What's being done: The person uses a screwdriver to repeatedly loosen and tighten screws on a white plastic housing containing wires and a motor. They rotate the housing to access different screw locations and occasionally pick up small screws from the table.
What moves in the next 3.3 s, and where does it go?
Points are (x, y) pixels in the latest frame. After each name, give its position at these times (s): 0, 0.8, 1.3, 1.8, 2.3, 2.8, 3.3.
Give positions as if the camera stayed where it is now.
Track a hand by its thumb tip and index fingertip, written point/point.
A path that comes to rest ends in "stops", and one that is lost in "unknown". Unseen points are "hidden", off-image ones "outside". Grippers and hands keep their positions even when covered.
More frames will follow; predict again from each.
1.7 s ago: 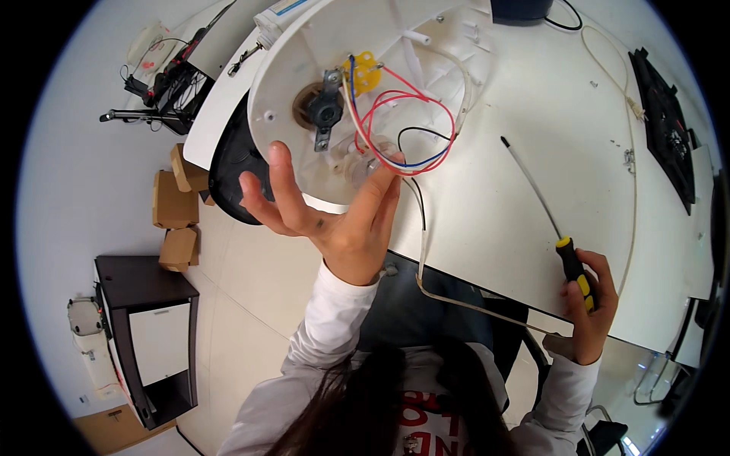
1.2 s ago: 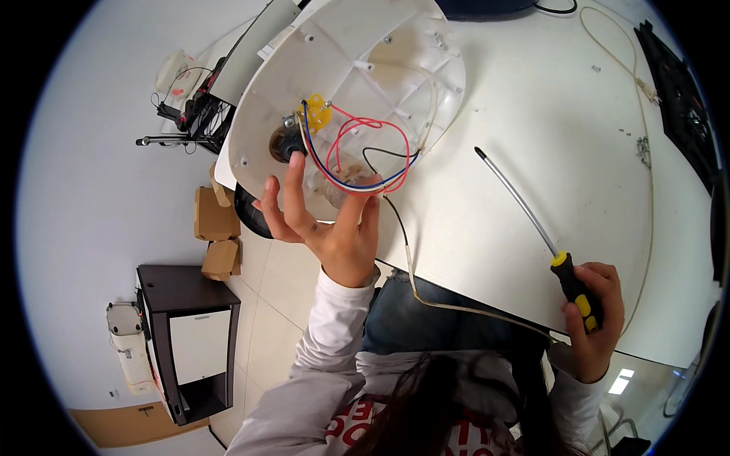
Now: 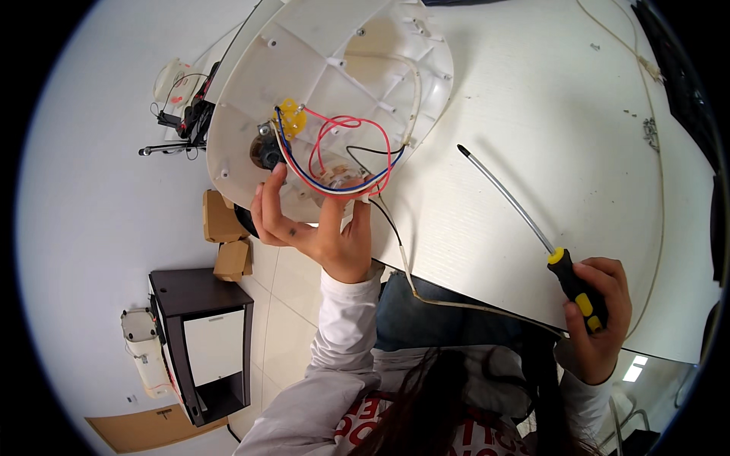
screwdriver with black and yellow handle: (553, 252) (652, 231) hidden hidden hidden hidden hidden
white plastic fan base housing: (331, 105) (350, 94) stops
left hand: (351, 192)/(354, 186) (493, 328)/(495, 339) (618, 111)/(619, 110) (616, 111)/(615, 102) (612, 107)/(613, 101) stops
right hand: (569, 308)/(580, 270) (646, 294)/(653, 254) unknown

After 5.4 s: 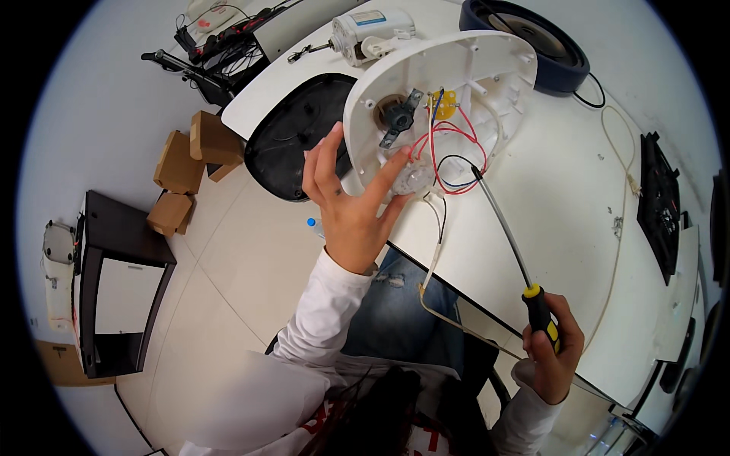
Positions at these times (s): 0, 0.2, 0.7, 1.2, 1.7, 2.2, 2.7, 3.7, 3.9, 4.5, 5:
screwdriver with black and yellow handle: (529, 286) (523, 285) (514, 270) (545, 272) (512, 270) (485, 272) (490, 276) (497, 287) (495, 290) (496, 281) (488, 285)
white plastic fan base housing: (439, 111) (437, 111) (439, 112) (439, 112) (439, 112) (439, 112) (438, 113) (445, 105) (444, 105) (438, 107) (422, 108)
yellow rotary switch with wires: (443, 105) (443, 105) (443, 105) (480, 115) (513, 180) stops
left hand: (395, 198)/(404, 159) (399, 200)/(400, 161) (404, 202)/(410, 164) (445, 220)/(463, 174) (471, 264)/(500, 223) (374, 225)/(352, 183) (394, 157)/(375, 127) (414, 164)/(396, 133) (415, 164)/(394, 133) (411, 167)/(391, 134) (468, 283)/(490, 273)
right hand: (535, 335)/(540, 295) (530, 332)/(536, 293) (522, 321)/(528, 280) (545, 325)/(550, 284) (512, 328)/(533, 284) (496, 327)/(514, 284) (496, 332)/(514, 292) (516, 332)/(529, 297) (506, 337)/(518, 305) (513, 330)/(508, 304) (508, 345)/(502, 311)

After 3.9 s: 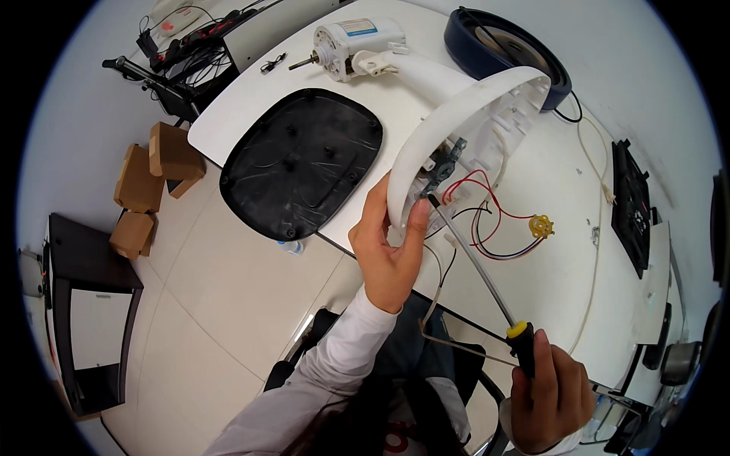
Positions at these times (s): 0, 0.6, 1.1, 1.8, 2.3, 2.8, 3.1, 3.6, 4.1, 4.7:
screwdriver with black and yellow handle: (513, 325) (511, 315) (505, 320) (503, 313) (492, 326) (490, 329) (499, 322) (505, 317) (497, 328) (496, 322)
white plastic fan base housing: (465, 146) (460, 146) (445, 144) stops
small silver screw: hidden hidden (418, 198) (411, 201) (403, 205) (408, 202) (405, 203) (404, 204) (412, 203) (403, 207)
left hand: (426, 203)/(402, 168) (421, 206)/(397, 169) (492, 324)/(503, 307) (502, 323)/(511, 309) (501, 366)/(506, 317) (495, 362)/(506, 317) (497, 351)/(512, 307) (502, 347)/(521, 304) (504, 354)/(523, 307) (493, 330)/(510, 300)
right hand: (525, 362)/(537, 337) (526, 353)/(526, 335) (523, 366)/(523, 344) (539, 409)/(563, 357) (516, 404)/(537, 399) (513, 428)/(551, 376) (529, 393)/(542, 397) (537, 403)/(560, 373) (532, 429)/(555, 371) (515, 418)/(529, 408)

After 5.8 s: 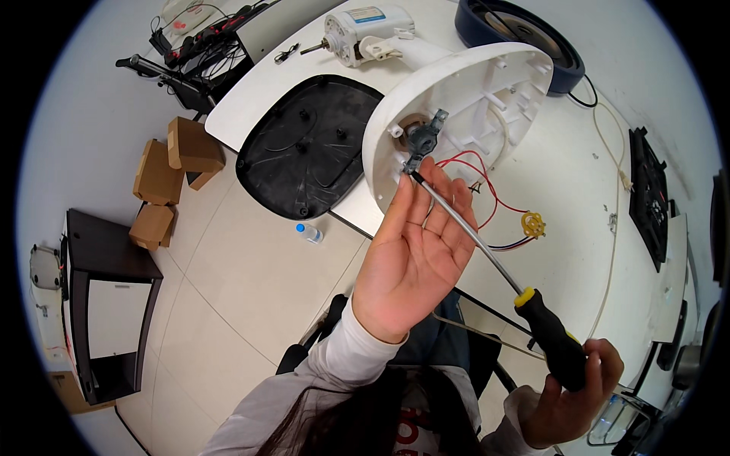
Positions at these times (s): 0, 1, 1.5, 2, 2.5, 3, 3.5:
screwdriver with black and yellow handle: (520, 293) (517, 302) (515, 337) (618, 329) (608, 340) (602, 337) (618, 340)
small silver screw: (411, 171) (414, 177) hidden hidden hidden (588, 151) hidden
left hand: (395, 184)/(427, 162) (405, 187)/(422, 172) (413, 216)/(434, 202) (601, 258)/(599, 254) (590, 212)/(590, 209) (579, 160)/(576, 157) (650, 219)/(653, 205)
right hand: (555, 374)/(582, 351) (539, 362)/(555, 348) (534, 394)/(567, 367) (600, 369)/(610, 358) (590, 377)/(601, 368) (585, 375)/(597, 367) (603, 375)/(609, 365)

